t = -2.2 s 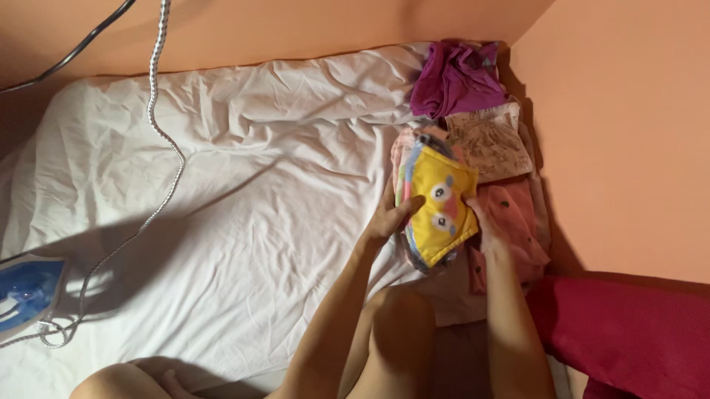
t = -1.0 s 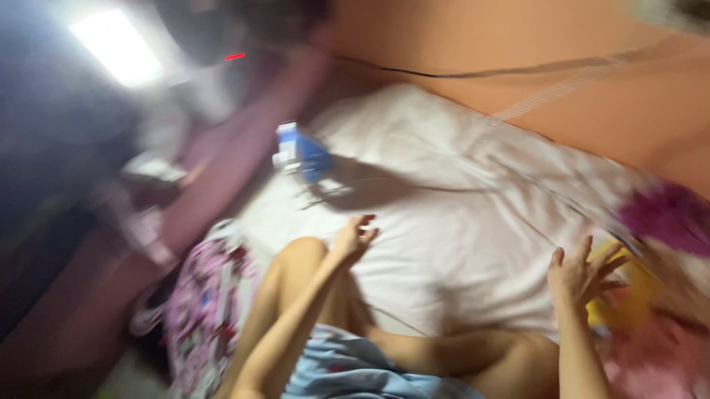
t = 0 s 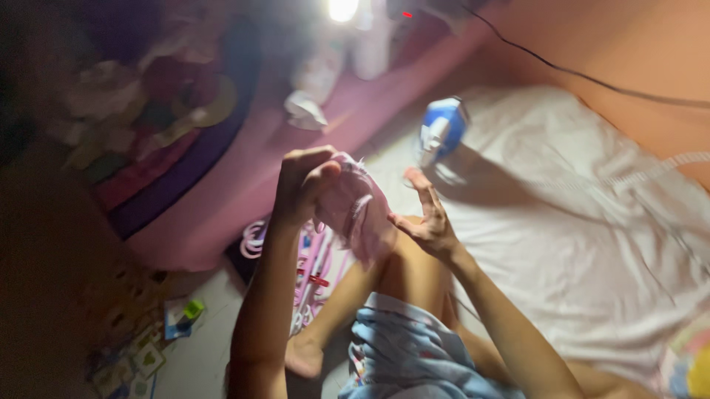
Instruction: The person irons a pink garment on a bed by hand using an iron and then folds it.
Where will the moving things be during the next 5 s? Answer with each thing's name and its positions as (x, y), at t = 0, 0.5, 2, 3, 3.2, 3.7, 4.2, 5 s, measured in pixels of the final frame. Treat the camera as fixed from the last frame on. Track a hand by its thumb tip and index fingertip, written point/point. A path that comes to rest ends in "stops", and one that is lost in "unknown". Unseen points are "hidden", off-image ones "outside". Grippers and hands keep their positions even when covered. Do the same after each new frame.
light pink tank top: (357, 205) (615, 245) outside (696, 212) (698, 216) outside outside outside
left hand: (332, 165)/(331, 182) (649, 207)/(639, 225) (661, 219)/(662, 213) (647, 56)/(661, 48) (642, 59)/(647, 63) (672, 139)/(662, 139) outside (598, 278)/(589, 280)
right hand: (396, 216)/(406, 183) (533, 289)/(546, 269) outside outside outside outside outside outside

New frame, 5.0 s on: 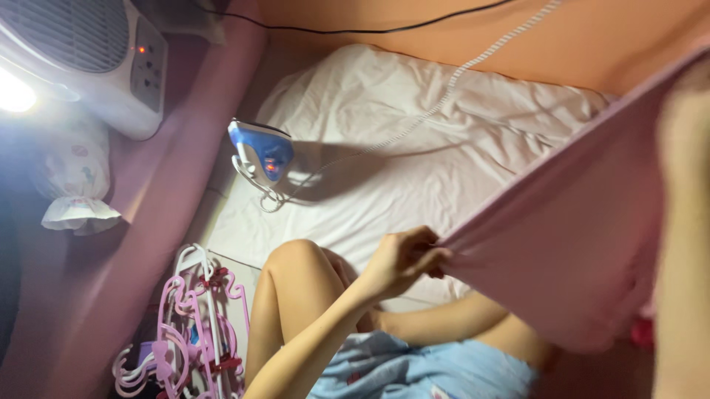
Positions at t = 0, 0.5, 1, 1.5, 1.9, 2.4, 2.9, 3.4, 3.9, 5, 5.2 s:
light pink tank top: (577, 233) (433, 209) (408, 190) (411, 187) (411, 187) (411, 187) (411, 187) (411, 187) (411, 187) (411, 187) (407, 194)
blue and white iron: (261, 153) (261, 153) (261, 153) (261, 153) (263, 130) (354, 160) (366, 170) (380, 151) (387, 144) (319, 160) (335, 174)
left hand: (444, 252)/(441, 252) (350, 216)/(345, 219) (328, 215)/(318, 221) (292, 197)/(227, 177) (275, 165)/(261, 155) (370, 157)/(365, 139) (373, 178)/(374, 155) (383, 141)/(374, 129) (394, 139)/(388, 126) (332, 190)/(330, 170) (350, 195)/(340, 173)
right hand: (677, 89)/(670, 87) (444, 130)/(442, 126) (406, 114)/(406, 101) (332, 181)/(333, 175) (299, 201)/(300, 178) (439, 195)/(448, 178) (441, 190)/(460, 177) (442, 191)/(461, 179) (443, 191)/(466, 179) (420, 175)/(425, 155) (445, 247)/(463, 244)

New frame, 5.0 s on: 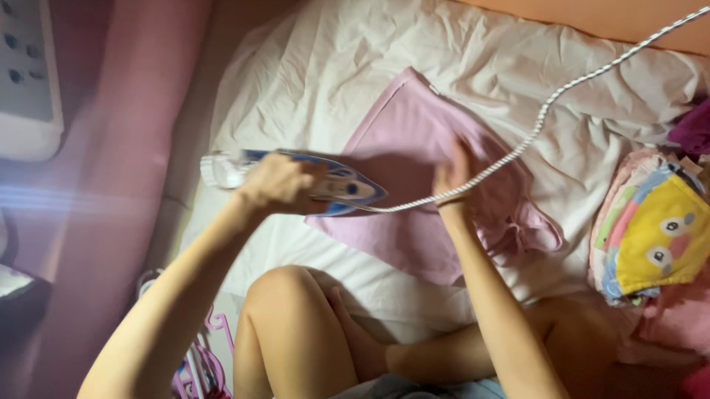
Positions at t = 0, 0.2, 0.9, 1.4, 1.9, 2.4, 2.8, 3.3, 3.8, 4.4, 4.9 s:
light pink tank top: (422, 183) (427, 186) (428, 181) (435, 189) (428, 190) (437, 182) (426, 180) (433, 177) (440, 178) (417, 217) (411, 216)
blue and white iron: (305, 183) (331, 184) (363, 174) (385, 155) (424, 142) (421, 112) (479, 143) (375, 121) (272, 130) (302, 128) (275, 98)
left hand: (327, 204)/(323, 173) (351, 198)/(338, 164) (384, 173)/(372, 155) (406, 169)/(386, 144) (429, 160)/(431, 123) (430, 130)/(439, 93) (487, 170)/(494, 139) (383, 127)/(370, 96) (280, 118)/(241, 91) (316, 128)/(293, 95) (275, 124)/(239, 119)
right hand: (446, 161)/(455, 136) (469, 253)/(493, 252) (444, 275)/(449, 281) (517, 170)/(538, 162) (525, 156)/(532, 156) (538, 181)/(542, 184) (525, 187)/(528, 191) (529, 182)/(544, 181) (388, 241)/(384, 220) (451, 209)/(463, 194) (488, 197)/(497, 204)

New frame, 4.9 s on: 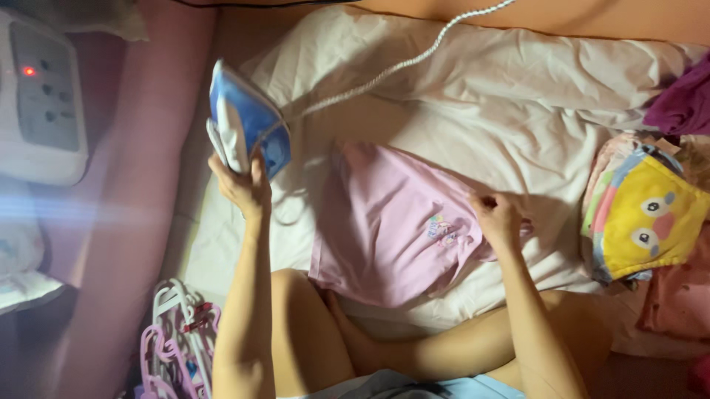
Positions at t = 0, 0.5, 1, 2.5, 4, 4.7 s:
light pink tank top: (399, 224) (400, 220) (413, 219) (604, 365) (419, 234) (437, 224)
blue and white iron: (248, 124) (235, 184) stops
left hand: (257, 149)/(224, 149) (269, 219)/(229, 213) (385, 145)/(383, 131) (386, 209)/(383, 195) (346, 160)/(336, 156) (295, 211)/(225, 193)
right hand: (471, 197)/(483, 203) (474, 197)/(482, 197) (476, 199)/(478, 188) outside (482, 161)/(496, 155) (314, 181)/(313, 178)

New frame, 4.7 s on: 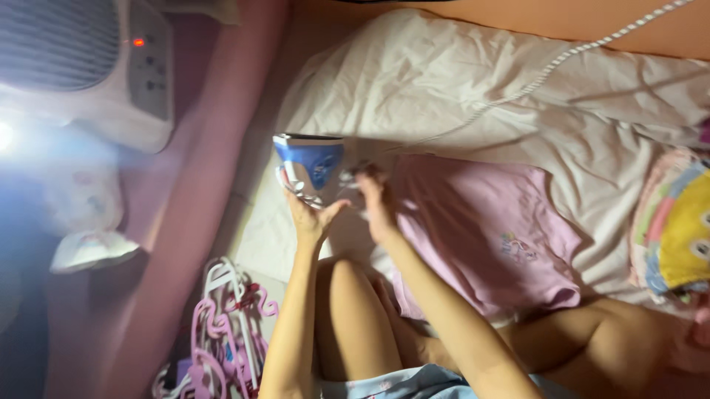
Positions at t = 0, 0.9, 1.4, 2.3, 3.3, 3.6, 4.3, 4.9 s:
light pink tank top: (483, 233) (445, 247) (446, 246) (453, 251) (446, 250) (443, 249) (450, 247) (448, 252)
blue and white iron: (309, 168) (483, 172) (474, 177) (462, 165) (485, 176) (475, 177) (382, 173) (425, 180)
left hand: (342, 203)/(280, 177) (479, 188)/(487, 160) (464, 187)/(480, 160) (453, 180)/(454, 146) (490, 181)/(483, 157) (483, 190)/(480, 162) (383, 184)/(385, 150) (433, 190)/(433, 163)
right hand: (364, 176)/(361, 172) (520, 206)/(528, 206) (526, 202)/(530, 205) (525, 179)/(531, 180) (530, 177)/(531, 179) (529, 177)/(529, 183) (533, 177)/(538, 182) (534, 179)/(538, 180)

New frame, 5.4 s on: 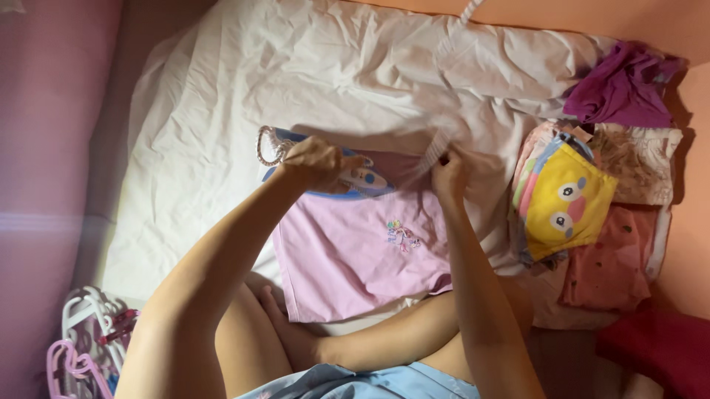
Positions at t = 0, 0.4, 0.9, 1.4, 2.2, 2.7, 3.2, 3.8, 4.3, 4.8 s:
light pink tank top: (361, 236) (361, 233) (360, 232) (360, 231) (364, 230) (369, 231) (345, 198) (364, 192) (361, 188) (364, 195)
blue and white iron: (331, 171) (345, 167) (379, 169) (365, 167) (154, 169) (155, 158) (149, 134) (258, 169) (276, 155) (325, 163)
left hand: (347, 184)/(360, 153) (363, 183)/(373, 148) (398, 184)/(403, 156) (393, 177)/(388, 154) (160, 163)/(118, 139) (161, 158)/(115, 136) (157, 135)/(110, 111) (271, 173)/(252, 145) (294, 166)/(275, 144) (342, 181)/(347, 142)
right hand: (429, 152)/(438, 157) (431, 196)/(439, 191) (434, 196)/(446, 198) (439, 196)/(452, 203) (373, 175)/(394, 147) (304, 160)/(305, 149) (322, 93)/(327, 84) (432, 142)/(446, 138) (448, 188)/(457, 184) (483, 185)/(487, 184)

